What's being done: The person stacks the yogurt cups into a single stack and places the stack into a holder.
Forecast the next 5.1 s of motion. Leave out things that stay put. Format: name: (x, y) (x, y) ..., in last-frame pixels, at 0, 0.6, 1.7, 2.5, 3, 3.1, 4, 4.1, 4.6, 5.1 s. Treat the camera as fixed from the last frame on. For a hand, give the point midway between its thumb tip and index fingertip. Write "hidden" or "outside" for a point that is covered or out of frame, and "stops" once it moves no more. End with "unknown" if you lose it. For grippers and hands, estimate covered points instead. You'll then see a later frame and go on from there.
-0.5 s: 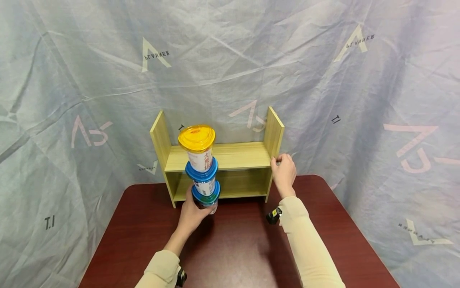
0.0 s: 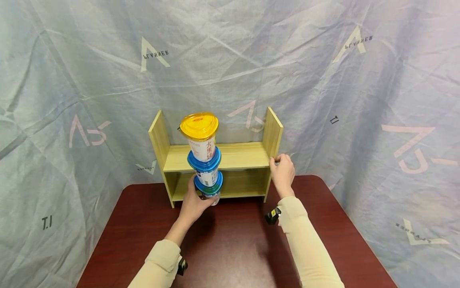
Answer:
stack of three yogurt cups: (205, 161) (207, 151) (211, 135) (214, 129) (214, 125) (214, 125) (216, 122) (216, 122) stops
left hand: (216, 184) (219, 176) (222, 163) (224, 158) (224, 155) (224, 154) (224, 150) unknown

